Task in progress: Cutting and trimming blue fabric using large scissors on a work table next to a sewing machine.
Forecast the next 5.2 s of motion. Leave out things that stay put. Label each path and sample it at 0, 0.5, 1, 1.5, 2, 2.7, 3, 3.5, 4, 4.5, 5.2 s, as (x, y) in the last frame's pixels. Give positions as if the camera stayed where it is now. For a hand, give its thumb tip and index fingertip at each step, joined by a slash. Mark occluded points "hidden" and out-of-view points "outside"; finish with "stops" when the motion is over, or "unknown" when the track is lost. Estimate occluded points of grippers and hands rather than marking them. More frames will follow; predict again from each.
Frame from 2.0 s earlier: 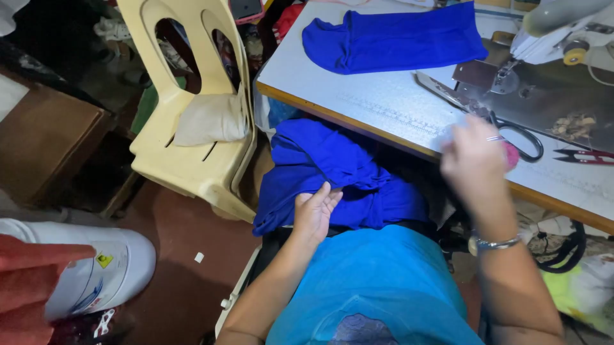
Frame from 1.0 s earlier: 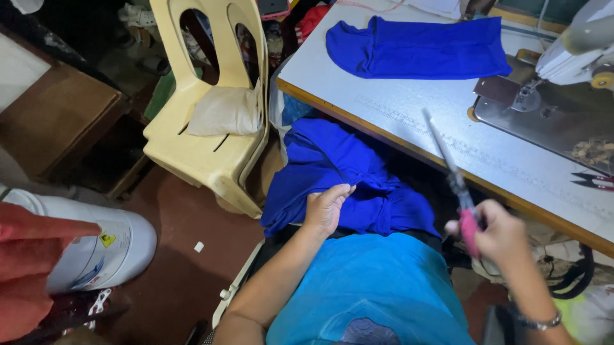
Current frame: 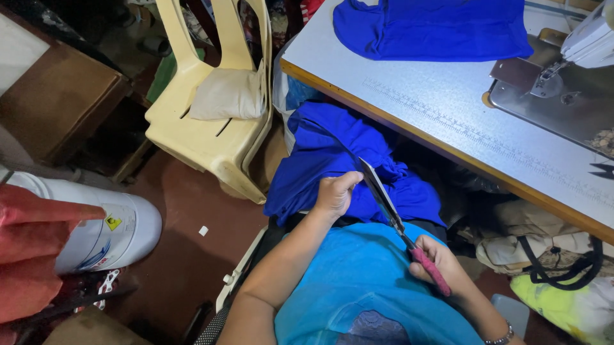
large scissors with pink-wrapped handle: (398, 226) (397, 226) (396, 226) (402, 234) (406, 236) (403, 238) (403, 236) (403, 237) (408, 239) (410, 242) (402, 247)
left hand: (361, 176)/(341, 187) (361, 178)/(339, 188) (360, 178)/(340, 188) (352, 174)/(346, 182) (354, 176)/(354, 181) (351, 179)/(354, 181) (350, 180)/(353, 178) (351, 181)/(353, 179) (351, 187)/(352, 197) (366, 192)/(364, 203) (336, 178)/(335, 183)
right hand: (407, 267)/(421, 259) (405, 265)/(421, 260) (401, 266)/(424, 264) (414, 279)/(434, 271) (421, 281)/(442, 276) (418, 283)/(440, 277) (417, 280)/(438, 275) (418, 280)/(437, 275) (421, 283)/(443, 277) (421, 285)/(438, 280) (413, 284)/(435, 280)

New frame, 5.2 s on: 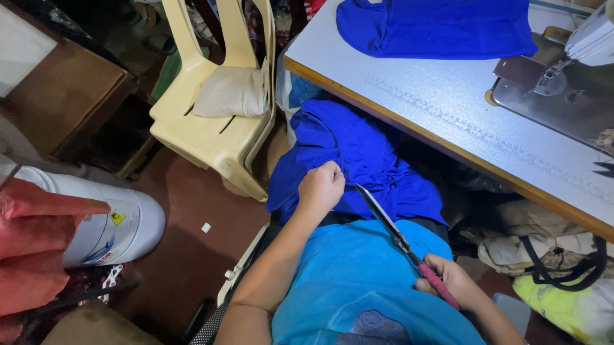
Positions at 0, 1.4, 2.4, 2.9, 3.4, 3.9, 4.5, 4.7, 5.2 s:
large scissors with pink-wrapped handle: (402, 245) (400, 237) (400, 234) (400, 232) (400, 231) (399, 230) (400, 233) (400, 233) (410, 241)
left hand: (336, 175)/(336, 181) (354, 180)/(355, 187) (355, 178)/(355, 182) (360, 180)/(349, 179) (362, 183)/(353, 171) (362, 184)/(352, 168) (359, 184)/(356, 179) (358, 180)/(357, 183) (351, 182)/(349, 183)
right hand: (413, 283)/(434, 278) (410, 278)/(431, 273) (407, 276)/(429, 274) (407, 275)/(429, 274) (408, 274)/(430, 272) (405, 273)/(429, 270) (404, 272)/(427, 272) (404, 274)/(428, 271) (426, 287)/(444, 282)

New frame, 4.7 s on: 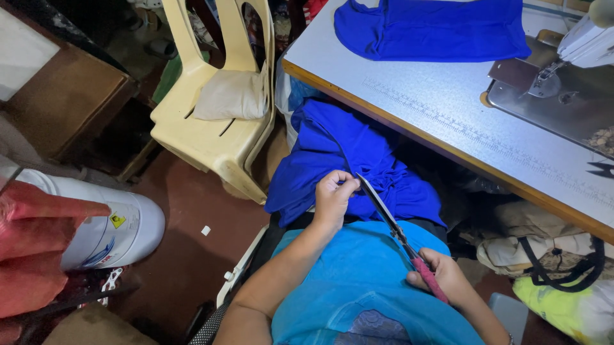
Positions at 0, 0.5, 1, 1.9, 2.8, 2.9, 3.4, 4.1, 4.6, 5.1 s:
large scissors with pink-wrapped handle: (399, 234) (409, 241) (407, 241) (406, 236) (401, 233) stops
right hand: (404, 275)/(428, 272) (426, 287)/(444, 282) (422, 287)/(442, 282) (414, 283)/(439, 275) (407, 277)/(430, 273) (406, 276)/(429, 272) (406, 277)/(428, 272) (407, 275)/(431, 269) (403, 271)/(423, 269) (404, 270)/(425, 270)

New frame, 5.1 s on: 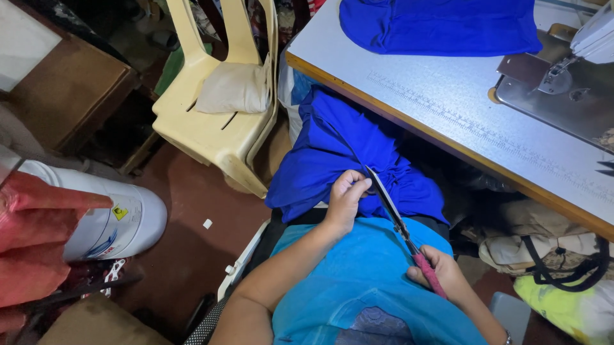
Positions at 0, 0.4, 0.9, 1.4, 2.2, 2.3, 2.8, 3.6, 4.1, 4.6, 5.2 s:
left hand: (369, 180)/(367, 185) (371, 181)/(369, 185) (372, 180)/(369, 186) (372, 181)/(369, 187) (376, 186)/(373, 191) (377, 187)/(374, 190) (344, 162)/(339, 155) (316, 156)/(312, 154) (360, 178)/(357, 187) stops
right hand: (405, 268)/(426, 269) (407, 269)/(428, 269) (407, 268)/(429, 268) (405, 268)/(428, 270) (406, 264)/(426, 264) (407, 265)/(426, 266) (403, 261)/(422, 262) (396, 259)/(417, 259) (400, 263)/(422, 261) (404, 265)/(424, 264) (405, 268)/(424, 265)

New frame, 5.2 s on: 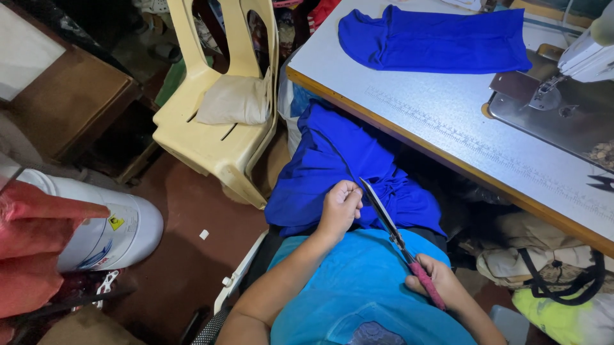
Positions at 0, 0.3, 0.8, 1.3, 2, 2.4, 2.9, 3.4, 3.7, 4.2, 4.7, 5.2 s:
large scissors with pink-wrapped handle: (396, 239) (395, 239) (395, 237) (395, 236) (394, 229) (393, 229) (391, 229) (384, 231) (387, 230) (393, 230) (393, 237) (390, 239)
left hand: (359, 190)/(360, 196) (359, 191)/(360, 197) (361, 192)/(361, 199) (362, 193)/(362, 200) (364, 196)/(363, 203) (366, 197)/(363, 205) (343, 175)/(341, 181) (302, 165)/(296, 175) (324, 178)/(324, 180) (358, 188)/(355, 195) (353, 193)/(351, 197) (350, 196)/(349, 198)
right hand: (403, 279)/(422, 276) (400, 278)/(421, 276) (398, 277)/(420, 275) (397, 276)/(417, 276) (400, 265)/(420, 263) (396, 265)/(419, 266) (392, 266)/(414, 267) (387, 268)/(410, 266) (389, 270)/(411, 267) (398, 270)/(418, 266) (403, 279)/(421, 272) (398, 280)/(419, 274)

